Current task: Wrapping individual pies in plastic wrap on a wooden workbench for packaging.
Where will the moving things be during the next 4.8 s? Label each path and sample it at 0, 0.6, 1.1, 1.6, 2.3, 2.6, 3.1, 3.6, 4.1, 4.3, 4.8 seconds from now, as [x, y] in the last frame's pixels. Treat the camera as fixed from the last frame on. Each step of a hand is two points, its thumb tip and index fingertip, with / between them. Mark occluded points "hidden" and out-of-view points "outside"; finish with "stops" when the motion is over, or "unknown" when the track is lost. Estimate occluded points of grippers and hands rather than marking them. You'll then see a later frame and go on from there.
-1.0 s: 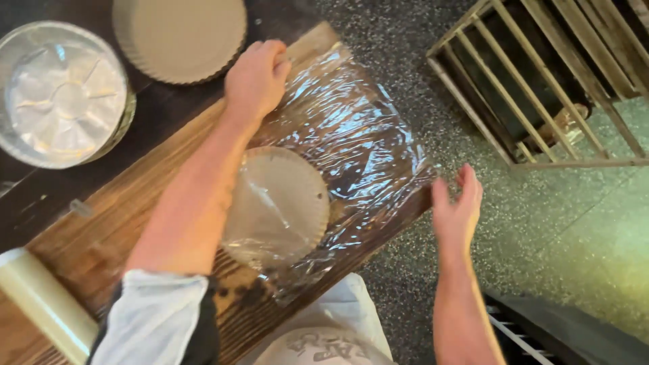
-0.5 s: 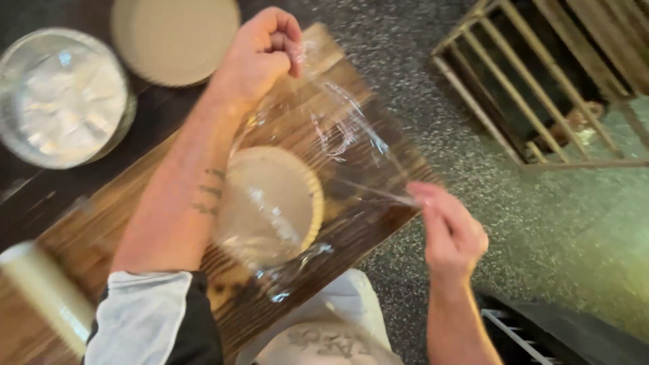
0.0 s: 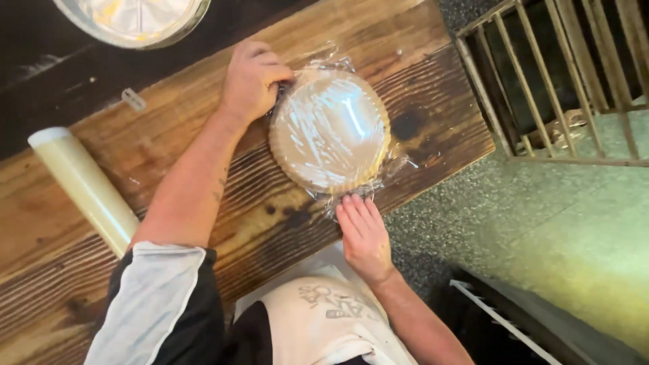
sheet of clear plastic wrap: [333, 135] [330, 133] [323, 126] [327, 134] [325, 136] [321, 131] [329, 139] [340, 138] [340, 144] [334, 141] [331, 135]
left hand: [282, 73]/[294, 78] [338, 120]/[334, 93] [329, 118]/[335, 112] [316, 60]/[307, 67] [273, 109]/[268, 82] [288, 78]/[255, 48] [321, 126]/[323, 121] [368, 147]/[337, 94] [370, 175]/[340, 102] [369, 167]/[338, 100] [360, 203]/[354, 175]
right hand: [351, 225]/[338, 208] [327, 55]/[332, 58] [322, 100]/[318, 93] [317, 123]/[320, 96] [315, 124]/[307, 92] [315, 123]/[308, 93] [319, 126]/[308, 92] [399, 93]/[390, 92] [395, 164]/[399, 175] [370, 153]/[376, 163] [351, 126]/[336, 129]

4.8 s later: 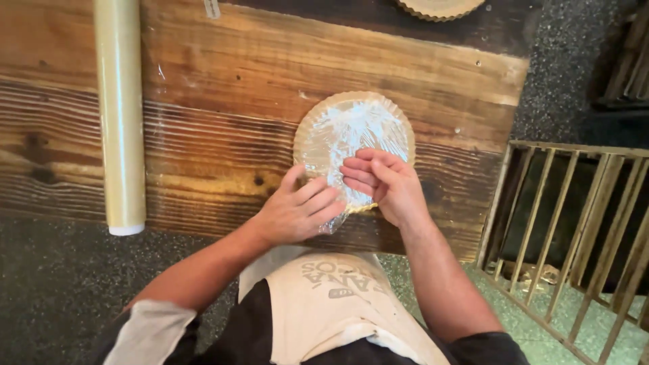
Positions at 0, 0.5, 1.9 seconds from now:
lattice pie in fluted brown paper pan: [354, 151] [354, 151] outside
sheet of clear plastic wrap: [352, 157] [356, 151] outside
left hand: [334, 230]/[346, 204] [362, 192]/[359, 150] outside
right hand: [373, 161]/[359, 154] [365, 187]/[381, 160] [271, 108]/[275, 74]

